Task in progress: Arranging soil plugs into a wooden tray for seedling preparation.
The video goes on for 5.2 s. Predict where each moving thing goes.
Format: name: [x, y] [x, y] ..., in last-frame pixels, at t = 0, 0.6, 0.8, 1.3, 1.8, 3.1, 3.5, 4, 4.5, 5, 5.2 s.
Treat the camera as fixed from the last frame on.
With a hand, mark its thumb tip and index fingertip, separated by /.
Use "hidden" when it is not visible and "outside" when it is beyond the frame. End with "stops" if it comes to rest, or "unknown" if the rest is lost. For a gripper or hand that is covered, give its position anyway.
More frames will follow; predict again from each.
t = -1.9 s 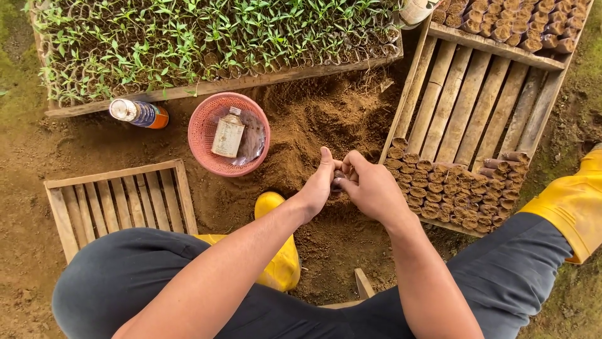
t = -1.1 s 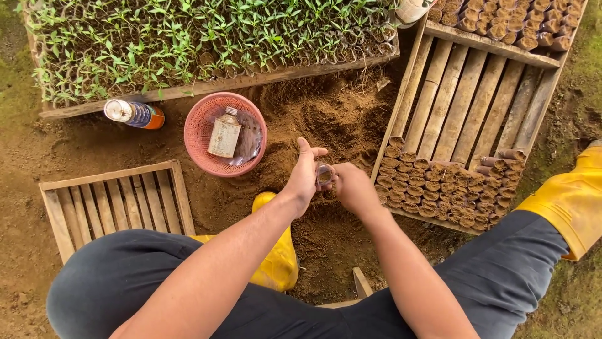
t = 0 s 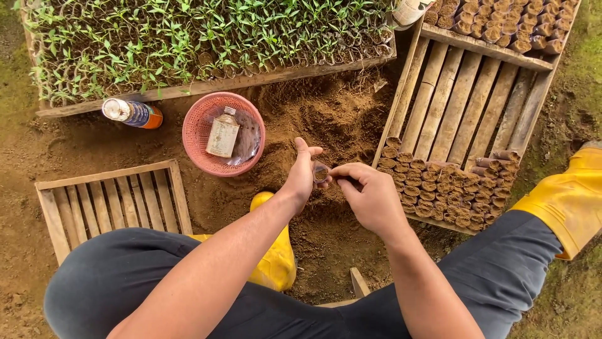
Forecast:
small soil-filled plastic sleeve (soil plug): [321, 173] [324, 178] [328, 179] [338, 186] [342, 186] [338, 193] stops
left hand: [294, 139]/[323, 152] [305, 141]/[329, 156] [311, 142]/[335, 157] [322, 150]/[352, 179] [363, 211]/[360, 179] [350, 205]/[355, 194] [345, 206]/[357, 191] [347, 206]/[358, 194] [348, 203]/[360, 192] stops
right hand: [343, 181]/[329, 173] [341, 180]/[326, 173] [337, 181]/[334, 170] [343, 182]/[346, 177] [350, 183]/[351, 181] [337, 194]/[350, 179] [336, 193]/[347, 170] [339, 201]/[346, 176] [346, 194]/[346, 176] [339, 198]/[346, 172] [341, 197]/[348, 173]

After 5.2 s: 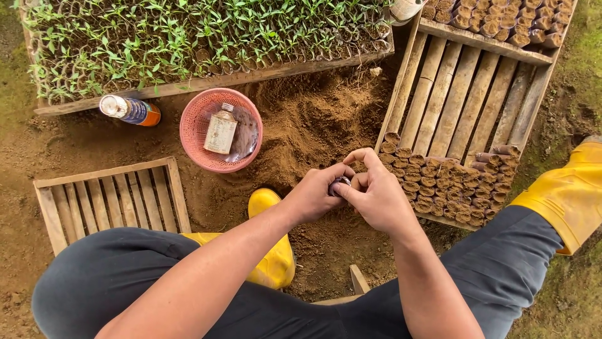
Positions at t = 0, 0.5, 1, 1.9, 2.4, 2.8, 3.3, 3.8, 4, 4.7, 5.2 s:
small soil-filled plastic sleeve (soil plug): [339, 186] [330, 177] [331, 177] [348, 193] [364, 200] [358, 205] [338, 197] [337, 188] [336, 188] [336, 187] [341, 186]
left hand: [347, 201]/[355, 183] [343, 184]/[346, 171] [344, 187]/[347, 173] [361, 192]/[358, 183] [374, 201]/[378, 191] [370, 205]/[374, 193] [347, 205]/[354, 184] [348, 197]/[353, 180] [350, 195]/[355, 179] [351, 194]/[355, 178] [346, 195]/[349, 173]
right hand: [338, 189]/[345, 165] [361, 151]/[353, 153] [318, 186]/[316, 182] [374, 198]/[368, 192] [375, 202]/[364, 196] [365, 201]/[370, 193] [337, 206]/[343, 195] [347, 183]/[345, 181] [341, 188]/[344, 179] [341, 189]/[346, 181] [335, 193]/[349, 178]

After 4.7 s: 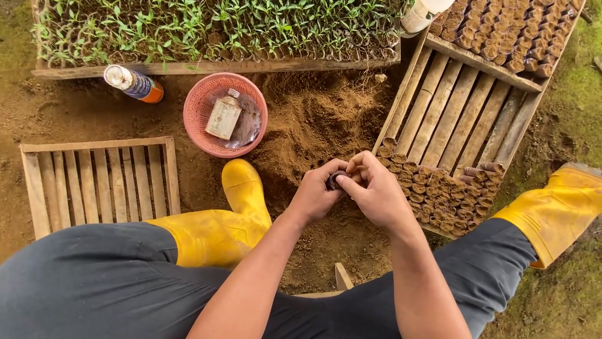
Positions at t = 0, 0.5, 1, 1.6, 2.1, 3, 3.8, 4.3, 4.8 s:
small soil-filled plastic sleeve (soil plug): [336, 180] [340, 179] [339, 180] [340, 181] [329, 169] stops
left hand: [348, 188]/[354, 173] [344, 189]/[349, 168] [353, 185]/[356, 171] [348, 187]/[358, 172] [345, 170]/[345, 155] [340, 174]/[339, 153] [342, 176]/[342, 156] [346, 176]/[345, 158] [336, 180]/[344, 156]
right hand: [341, 181]/[346, 174] [334, 185]/[349, 173] [342, 174]/[352, 164] [335, 183]/[342, 158] [358, 152]/[350, 154] [354, 168]/[346, 162] [358, 167]/[352, 160] [357, 166]/[349, 169] [332, 173]/[335, 174]

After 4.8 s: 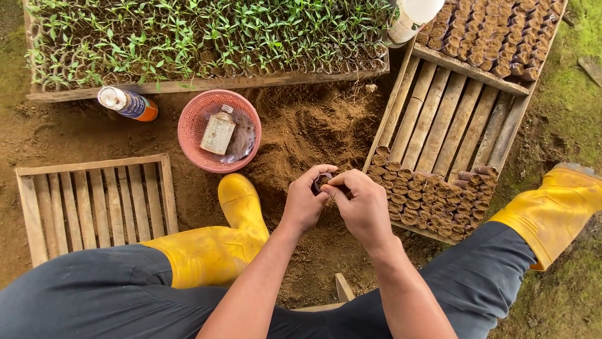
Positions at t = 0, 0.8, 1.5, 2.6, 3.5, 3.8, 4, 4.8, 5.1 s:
small soil-filled plastic sleeve (soil plug): [323, 183] [324, 186] [328, 187] [329, 189] [338, 194] [337, 195] [336, 195] [335, 191] [332, 188]
left hand: [330, 191]/[336, 166] [331, 189]/[341, 173] [334, 193]/[343, 173] [340, 194]/[342, 179] [348, 200]/[348, 188] [353, 205]/[353, 187] [349, 206]/[352, 188] [347, 199]/[349, 181] [341, 192]/[344, 178]
right hand: [324, 185]/[328, 186] [324, 187]/[332, 182] [327, 187]/[337, 179] [333, 186]/[340, 171] [333, 193]/[334, 168] [332, 196]/[331, 165] [330, 196]/[329, 164] [330, 189]/[332, 161] [337, 190]/[337, 166]

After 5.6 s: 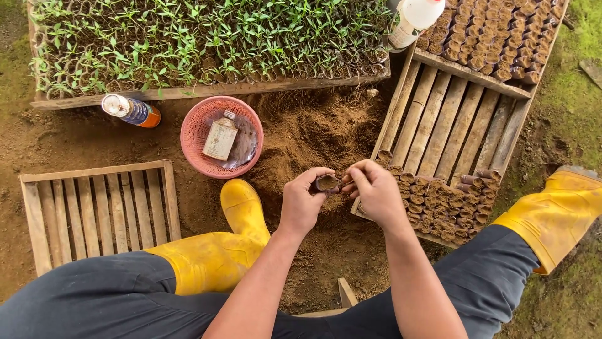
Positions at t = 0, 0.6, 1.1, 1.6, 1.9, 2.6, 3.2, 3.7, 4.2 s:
small soil-filled plastic sleeve (soil plug): [326, 184] [325, 181] [323, 180] [323, 182] [324, 184] [326, 186] [329, 188] [311, 172] [306, 170]
left hand: [334, 188]/[332, 172] [330, 191]/[334, 169] [318, 188]/[329, 167] [318, 189]/[332, 169] [321, 189]/[333, 168] [330, 191]/[341, 173] [338, 196]/[343, 178] [323, 176]/[318, 159] [315, 176]/[314, 157]
right hand: [353, 170]/[348, 173] [323, 197]/[328, 187] [326, 198]/[323, 195] [342, 185]/[326, 180] [340, 178]/[330, 172] [326, 184]/[329, 162] [325, 190]/[330, 164] [330, 171]/[323, 161] [322, 178]/[319, 176]

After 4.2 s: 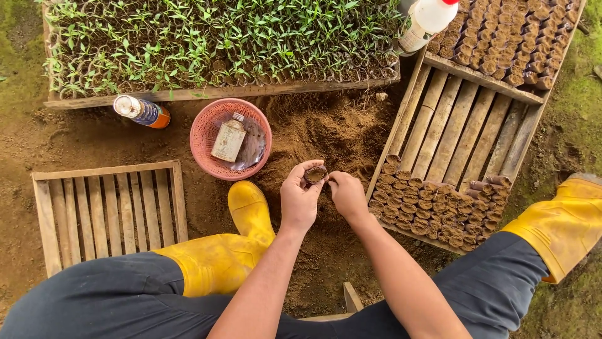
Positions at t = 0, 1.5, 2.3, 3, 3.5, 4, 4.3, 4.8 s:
small soil-filled plastic sleeve (soil plug): [315, 174] [334, 189] [342, 199] [345, 197] [345, 197] [343, 198] [343, 198] [339, 189]
left hand: [323, 180]/[323, 161] [341, 196]/[346, 181] [357, 210]/[359, 191] [357, 207]/[355, 189] [355, 205]/[354, 188] [353, 203]/[355, 190] [353, 204]/[356, 189] [345, 194]/[344, 179]
right hand: [330, 182]/[327, 179] [332, 185]/[338, 170] [340, 198]/[342, 171] [346, 193]/[343, 173] [347, 198]/[345, 172] [346, 197]/[344, 173] [342, 197]/[342, 171] [355, 177]/[348, 178]

